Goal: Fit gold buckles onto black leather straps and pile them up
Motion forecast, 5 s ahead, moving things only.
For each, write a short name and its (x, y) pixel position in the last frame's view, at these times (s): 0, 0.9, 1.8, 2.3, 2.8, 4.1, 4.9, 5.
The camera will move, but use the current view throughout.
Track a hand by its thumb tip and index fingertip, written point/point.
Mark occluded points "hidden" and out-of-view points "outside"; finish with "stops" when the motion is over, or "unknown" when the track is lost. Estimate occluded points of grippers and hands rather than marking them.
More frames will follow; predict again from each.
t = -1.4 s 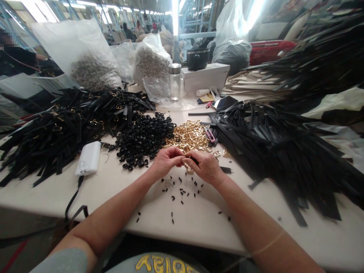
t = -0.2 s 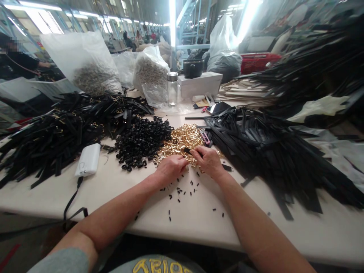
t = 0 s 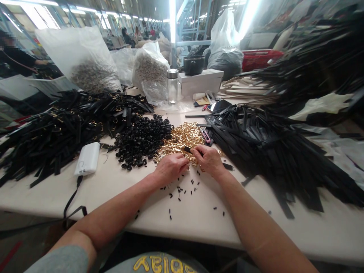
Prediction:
black leather strap: (189, 150) (189, 151) (183, 154) (181, 155) (182, 154) (185, 152) (180, 158) (180, 158)
gold buckle: hidden hidden (176, 150) (175, 151) (176, 149) (181, 156) hidden hidden
left hand: (188, 166)/(186, 165) (186, 165)/(186, 166) (177, 147)/(175, 150) (176, 151)/(175, 150) (178, 150)/(179, 149) (181, 153)/(180, 156) (180, 153)/(180, 154) (178, 150)/(179, 153)
right hand: (192, 150)/(194, 156) (192, 150)/(195, 156) (187, 153)/(191, 162) (184, 155)/(187, 164) (185, 154)/(188, 163) (185, 150)/(187, 159) (181, 155)/(181, 161) (180, 155)/(181, 162)

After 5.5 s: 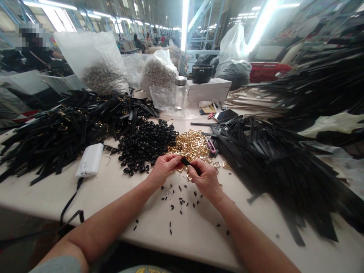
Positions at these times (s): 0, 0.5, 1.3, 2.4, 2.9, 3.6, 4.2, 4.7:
black leather strap: (190, 165) (194, 162) (191, 167) (195, 172) (193, 170) (193, 170) (193, 171) (188, 166)
gold buckle: hidden (184, 159) (185, 162) (187, 165) (186, 166) (187, 166) (187, 167) (183, 162)
left hand: (182, 157)/(183, 158) (183, 158)/(181, 160) (184, 161)/(181, 163) (186, 165)/(182, 166) (187, 166)/(183, 165) (186, 167)/(185, 165) (188, 167)/(186, 169) (183, 160)/(181, 163)

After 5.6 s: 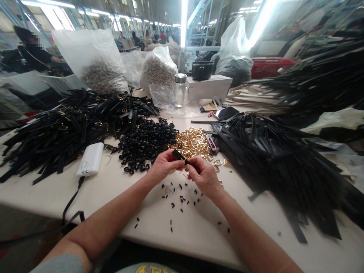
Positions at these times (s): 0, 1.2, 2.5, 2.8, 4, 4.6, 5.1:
black leather strap: (182, 158) (181, 159) (180, 159) (180, 158) (188, 170) (190, 154) (189, 147)
left hand: (186, 163)/(181, 159) (185, 163)/(182, 161) (186, 164)/(183, 162) (186, 161)/(180, 160) (188, 166)/(185, 166) stops
right hand: (187, 166)/(187, 167) (188, 165)/(188, 167) (187, 166)/(189, 170) (186, 165)/(188, 169) (191, 165)/(193, 170) (195, 162)/(196, 166) (187, 164)/(182, 159)

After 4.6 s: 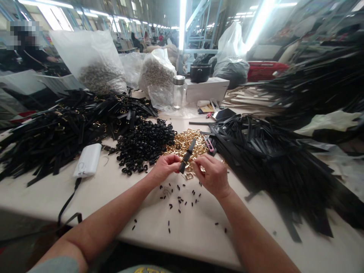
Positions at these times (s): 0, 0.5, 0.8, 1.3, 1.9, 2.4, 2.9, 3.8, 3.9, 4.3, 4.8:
black leather strap: (188, 155) (187, 148) (188, 144) (188, 139) (187, 140) (181, 142) (180, 144) (179, 148) (177, 144) (177, 149) (177, 148)
gold buckle: (183, 163) (186, 163) (187, 162) (191, 163) (191, 164) (188, 165) (185, 167) (182, 168) (183, 168) (183, 168) hidden
small black keeper loop: hidden hidden hidden hidden hidden (156, 154) (172, 158) (180, 161) (180, 161) (182, 161) (184, 162)
left hand: (184, 165)/(182, 167) (186, 165)/(185, 167) (187, 166)/(186, 168) (175, 154)/(175, 157) (153, 159)/(154, 159) (153, 155)/(156, 155) (174, 158)/(172, 157) (179, 160)/(176, 159) (180, 161)/(178, 159) (183, 166)/(179, 162) (183, 166)/(182, 163)
right hand: (193, 163)/(194, 166) (185, 165)/(180, 160) (187, 161)/(181, 160) (189, 160)/(186, 162) (190, 160)/(190, 164) (186, 164)/(187, 167) (184, 164)/(184, 168) (182, 167)/(181, 171) stops

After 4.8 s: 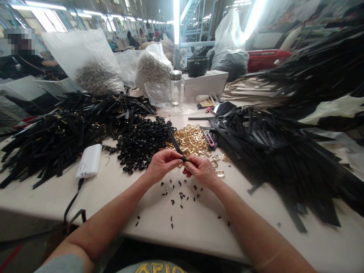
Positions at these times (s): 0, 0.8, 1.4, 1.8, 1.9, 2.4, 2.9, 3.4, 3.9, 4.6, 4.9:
right hand: (183, 163)/(184, 169) (185, 162)/(187, 169) (182, 163)/(182, 167) (181, 164)/(179, 165) (181, 164)/(179, 162) (184, 163)/(178, 160) (185, 160)/(180, 155) (184, 161)/(179, 156) (184, 161)/(179, 157) (186, 160)/(181, 158) (186, 160)/(182, 159)

